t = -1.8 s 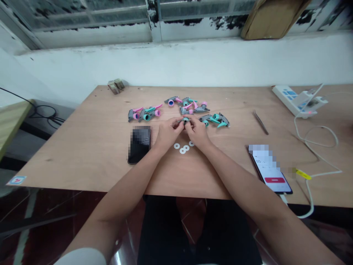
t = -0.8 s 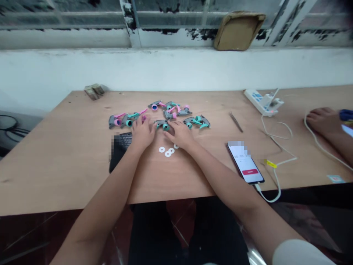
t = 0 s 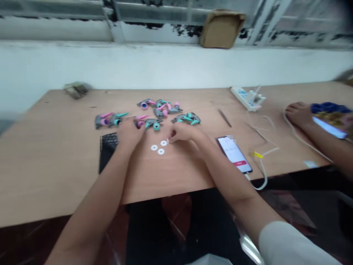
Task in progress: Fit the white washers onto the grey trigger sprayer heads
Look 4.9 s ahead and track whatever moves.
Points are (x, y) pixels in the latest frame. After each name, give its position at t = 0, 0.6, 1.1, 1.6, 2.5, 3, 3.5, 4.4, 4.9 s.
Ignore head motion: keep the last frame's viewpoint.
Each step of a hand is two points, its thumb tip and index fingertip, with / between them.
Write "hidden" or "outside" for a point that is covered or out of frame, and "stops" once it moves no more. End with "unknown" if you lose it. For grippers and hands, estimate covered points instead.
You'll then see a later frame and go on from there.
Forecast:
grey and pink sprayer head: (138, 121) (132, 114) (142, 118) (152, 123) (155, 122) (158, 124) stops
white washer: (168, 141) (168, 149) (166, 147) (158, 124) (158, 123) (158, 123) (159, 124) (157, 125) (156, 125)
left hand: (142, 125)/(139, 123) (135, 115)/(135, 110) (145, 116)/(147, 112) (155, 122)/(157, 117) (156, 124)/(161, 117) (158, 127)/(161, 119) (158, 127)/(162, 120) (158, 129)/(162, 122) (155, 126)/(157, 122)
right hand: (170, 143)/(170, 141) (169, 150)/(172, 147) (168, 151)/(169, 147) (156, 126)/(159, 121) (160, 124)/(153, 122) (158, 125)/(157, 121) (160, 126)/(158, 123) (162, 127)/(160, 126) (159, 127)/(157, 122)

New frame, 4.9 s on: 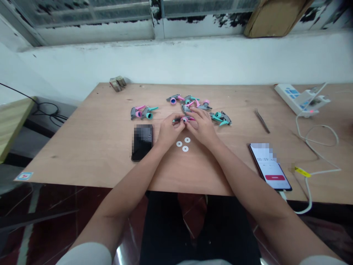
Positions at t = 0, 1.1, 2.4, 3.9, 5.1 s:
grey and pink sprayer head: (185, 119) (199, 118) stops
grey and teal sprayer head: (148, 113) (146, 111) (186, 120) (185, 122) (182, 120)
white washer: (188, 140) (187, 139) (187, 119) (186, 122) hidden
left hand: (182, 120)/(185, 117) (149, 116)/(150, 112) (185, 120)/(186, 116) (184, 125)/(188, 119) (141, 116)/(139, 112)
right hand: (186, 121)/(185, 117) (185, 143)/(186, 139) (186, 120)/(186, 118) (188, 124)/(185, 122) (184, 129)/(182, 123)

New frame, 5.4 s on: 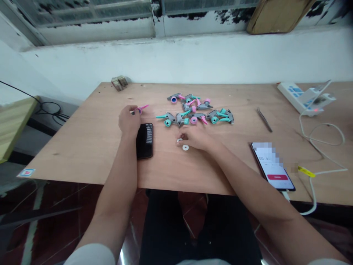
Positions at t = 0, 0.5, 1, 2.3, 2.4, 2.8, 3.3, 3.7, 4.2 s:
grey and pink sprayer head: (138, 110) (180, 115) (183, 119) stops
white washer: (179, 141) (183, 120) (185, 120) (186, 119) (186, 119) (186, 118) stops
left hand: (138, 110)/(138, 108) (179, 116)/(180, 112) (183, 118)/(183, 115) (183, 120)/(186, 114) (184, 120)/(186, 114) (185, 121)/(187, 115) (184, 121)/(186, 116) (183, 121)/(185, 115) (182, 121)/(188, 113)
right hand: (178, 144)/(179, 142) (182, 122)/(183, 123) (185, 118)/(187, 119) (185, 118)/(186, 118) (186, 118)/(186, 117) (185, 119)/(185, 117) stops

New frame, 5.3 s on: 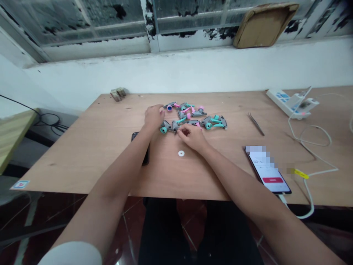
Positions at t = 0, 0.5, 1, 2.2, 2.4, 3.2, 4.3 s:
grey and pink sprayer head: (170, 107) (171, 107) (167, 99) (184, 121) (183, 122) (183, 123) (169, 117)
white washer: (181, 153) (181, 153) (177, 135) (185, 121) (184, 122) (184, 122) (170, 117)
left hand: (163, 112)/(163, 107) (168, 110)/(172, 107) (170, 105)/(171, 103) (187, 124)/(188, 117) (185, 124)/(186, 118) (185, 125)/(186, 118) (174, 116)/(170, 110)
right hand: (178, 133)/(178, 134) (181, 156)/(182, 152) (174, 136)/(178, 137) (186, 122)/(184, 118) (185, 123)/(183, 119) (185, 123)/(184, 121) (204, 125)/(203, 120)

